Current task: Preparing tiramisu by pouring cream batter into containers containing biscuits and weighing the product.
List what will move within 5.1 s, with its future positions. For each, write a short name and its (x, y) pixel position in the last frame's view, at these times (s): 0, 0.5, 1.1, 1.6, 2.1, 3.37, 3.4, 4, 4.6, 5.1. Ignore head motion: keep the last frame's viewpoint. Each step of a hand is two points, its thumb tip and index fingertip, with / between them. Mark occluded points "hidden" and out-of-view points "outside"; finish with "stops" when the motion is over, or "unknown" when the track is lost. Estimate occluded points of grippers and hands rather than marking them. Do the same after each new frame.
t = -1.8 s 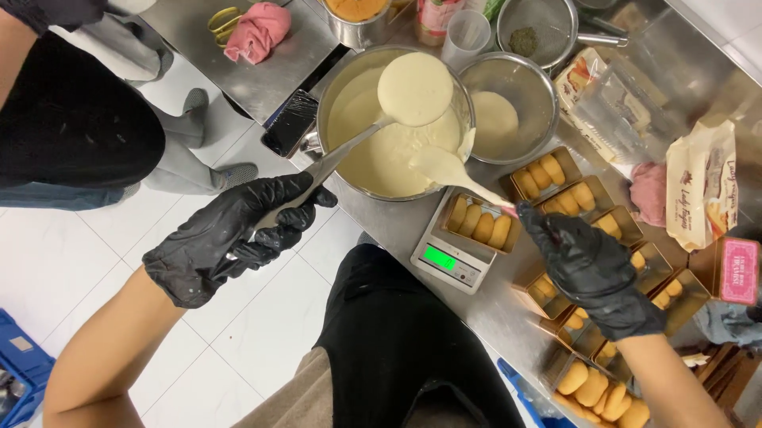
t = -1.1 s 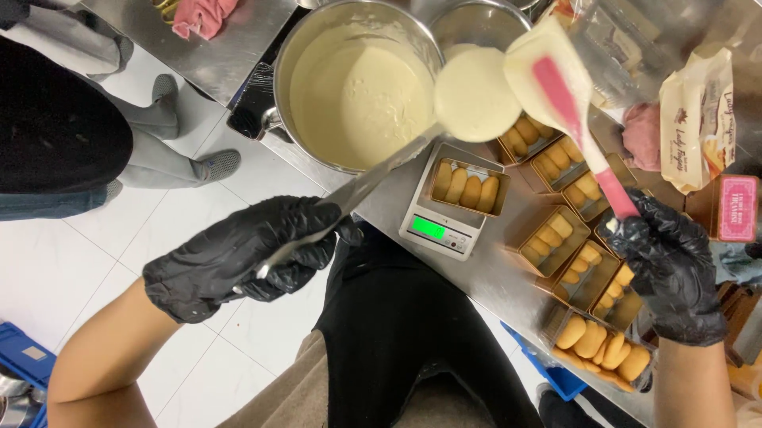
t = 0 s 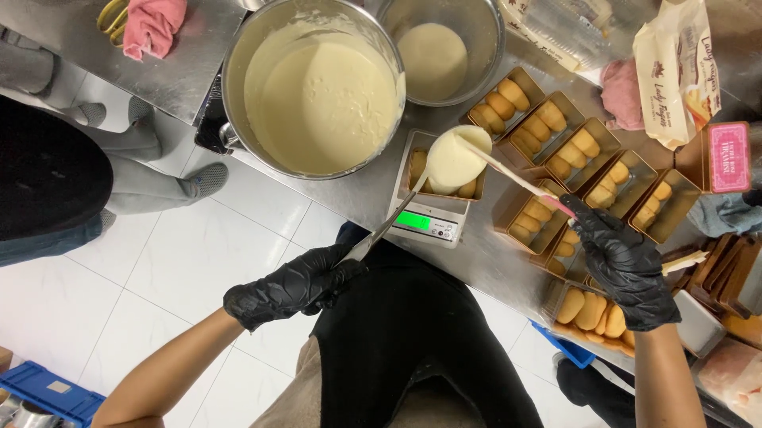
steel ladle: (408, 200) (405, 198) (405, 196) (406, 197) (403, 194) (315, 141) stops
pink-handled spatula: (518, 180) (513, 173) (509, 179) (504, 187) (534, 203) (402, 117) stops
gold rectangular tin with biscuits: (443, 176) (443, 176) (443, 176) (443, 176) (443, 176) (443, 176) (443, 176) (427, 197) (434, 195) (454, 193)
left hand: (351, 266)/(360, 262) (350, 266)/(363, 256) (352, 264)/(363, 254) (353, 264)/(364, 257) (349, 253)/(357, 269) (246, 177)/(308, 203) (258, 186)/(313, 210) (418, 216)/(387, 178) (416, 200)/(410, 182) (442, 193)/(420, 153)
right hand: (587, 235)/(576, 216) (588, 227)/(578, 206) (585, 233)/(578, 214) (567, 242)/(563, 226) (581, 270)/(577, 253) (509, 166)/(506, 142) (507, 176)/(504, 149) (452, 215)/(453, 202) (452, 219)/(466, 187) (466, 210)/(482, 185)

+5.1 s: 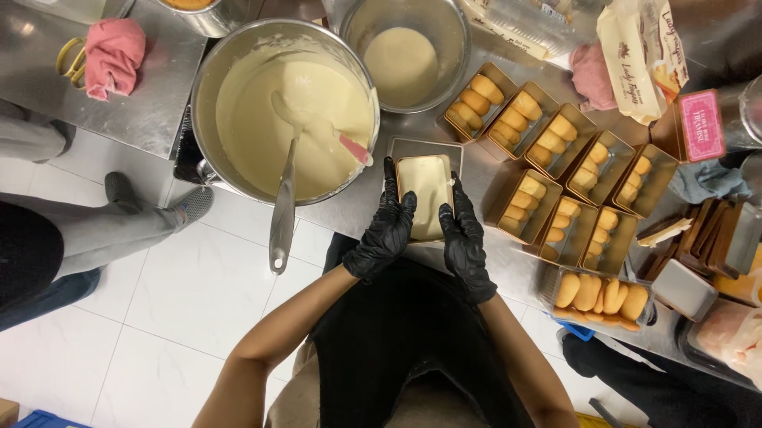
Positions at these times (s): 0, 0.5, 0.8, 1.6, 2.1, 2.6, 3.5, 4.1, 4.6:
gold rectangular tin with biscuits: (425, 197) (415, 197) (419, 208) (414, 208) (421, 207) (420, 226) (429, 228) (436, 248) (464, 255)
dusty pink cloth: (592, 76) (592, 76) (592, 76) (592, 76) (592, 76) (579, 78) hidden (470, 256) (497, 249)
left hand: (414, 198)/(387, 162) (409, 191)/(384, 160) (414, 203)/(393, 175) (407, 202)/(388, 173) (403, 201)/(380, 169) (403, 211)/(376, 184) (407, 209)/(381, 168) (409, 224)/(384, 178) (437, 233)/(411, 178)
right hand: (442, 211)/(454, 184) (453, 220)/(460, 178) (419, 129)/(369, 77) (534, 49)/outside (629, 125)/(631, 119) (564, 106)/(575, 98) unknown

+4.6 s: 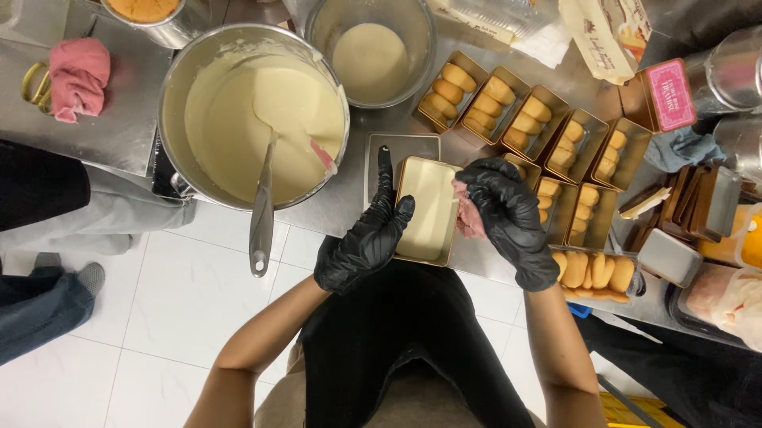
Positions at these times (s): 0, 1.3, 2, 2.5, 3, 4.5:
gold rectangular tin with biscuits: (425, 210) (419, 183) (406, 177) (396, 169) (397, 188) (549, 61)
dusty pink cloth: (468, 212) (448, 232) (479, 274) (471, 285) (429, 245) (452, 292)
left hand: (412, 205)/(382, 153) (407, 183)/(368, 160) (398, 180)/(354, 163) (391, 192)/(341, 161) (364, 197)/(342, 162) (510, 54)/(519, 4)
right hand: (471, 193)/(469, 180) (470, 226)/(475, 211) (494, 256)/(487, 242) (465, 254)/(452, 235) (426, 207)/(422, 198) (461, 287)/(455, 258)

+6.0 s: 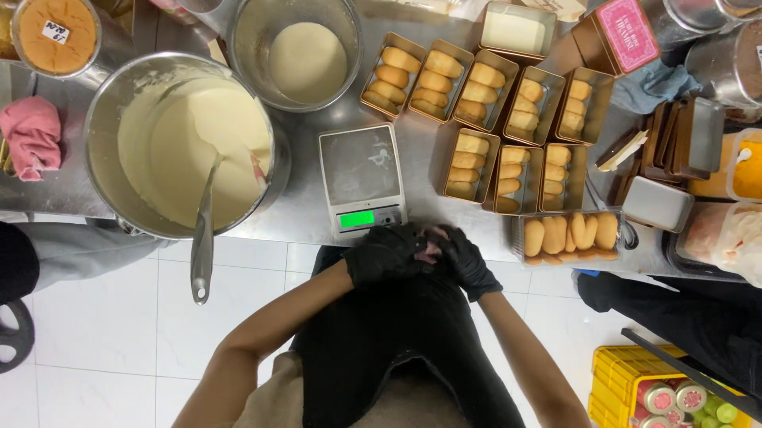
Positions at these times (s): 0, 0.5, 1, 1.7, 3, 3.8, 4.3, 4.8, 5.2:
steel ladle: (208, 188) (208, 188) (208, 188) (208, 188) (225, 116) (245, 144) (338, 105) (364, 77) (296, 54)
dusty pink cloth: (430, 245) (456, 235) (441, 185) (443, 196) stops
gold rectangular tin with biscuits: (467, 165) (468, 169) (367, 159) (336, 181) stops
left hand: (427, 264)/(431, 240) (441, 183)/(440, 182) (341, 155)/(348, 142) (281, 247)/(263, 240) (149, 240)/(103, 230) (173, 235)/(154, 219) stops
right hand: (437, 257)/(432, 234) (448, 252)/(445, 225) (440, 209)/(437, 177) (399, 210)/(400, 196) (225, 115)/(213, 108) (324, 136)/(310, 120) (473, 104)/(467, 90) (485, 107)/(476, 95) (418, 80)/(412, 64)

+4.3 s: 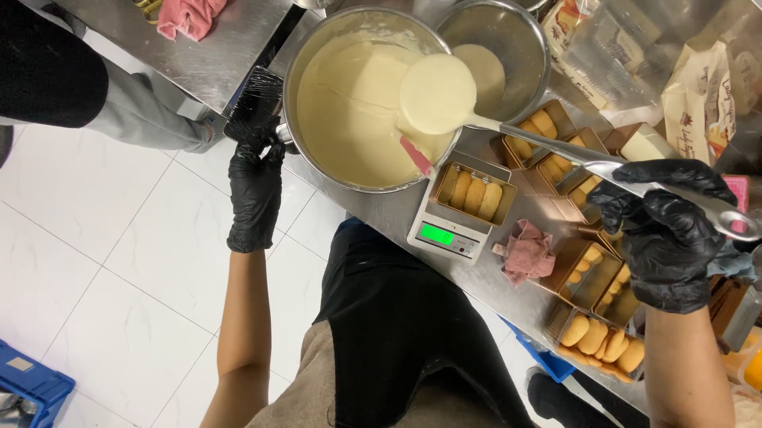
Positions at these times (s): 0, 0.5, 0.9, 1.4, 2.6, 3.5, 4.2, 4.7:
steel ladle: (524, 136) (573, 129) (542, 79) (526, 128) (525, 241) (529, 242) (556, 245) (559, 247)
left hand: (281, 149)/(275, 126) (282, 148)/(275, 128) (282, 150)/(274, 131) (281, 150)/(274, 133) (259, 135)/(251, 119) stops
right hand: (657, 204)/(652, 189) (676, 214)/(660, 197) (641, 163)/(636, 146) (692, 233)/(694, 215) (575, 340)/(573, 321) (582, 346)/(578, 323) (637, 352)/(625, 338) (644, 354)/(636, 340)

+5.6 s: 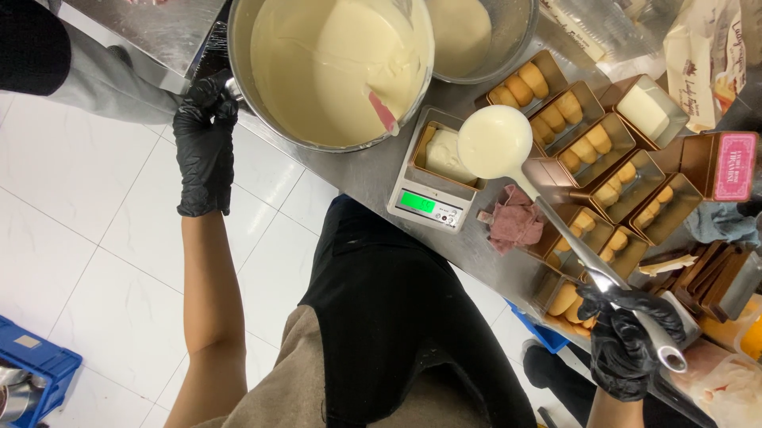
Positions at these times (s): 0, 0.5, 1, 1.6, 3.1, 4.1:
steel ladle: (549, 213) (537, 212) (549, 212) (530, 218) (538, 214) (551, 212)
right hand: (631, 326)/(623, 303) (606, 323)/(603, 296) (645, 323)/(632, 306) (592, 328)/(585, 307) (601, 326)/(595, 301) (631, 323)/(624, 308)

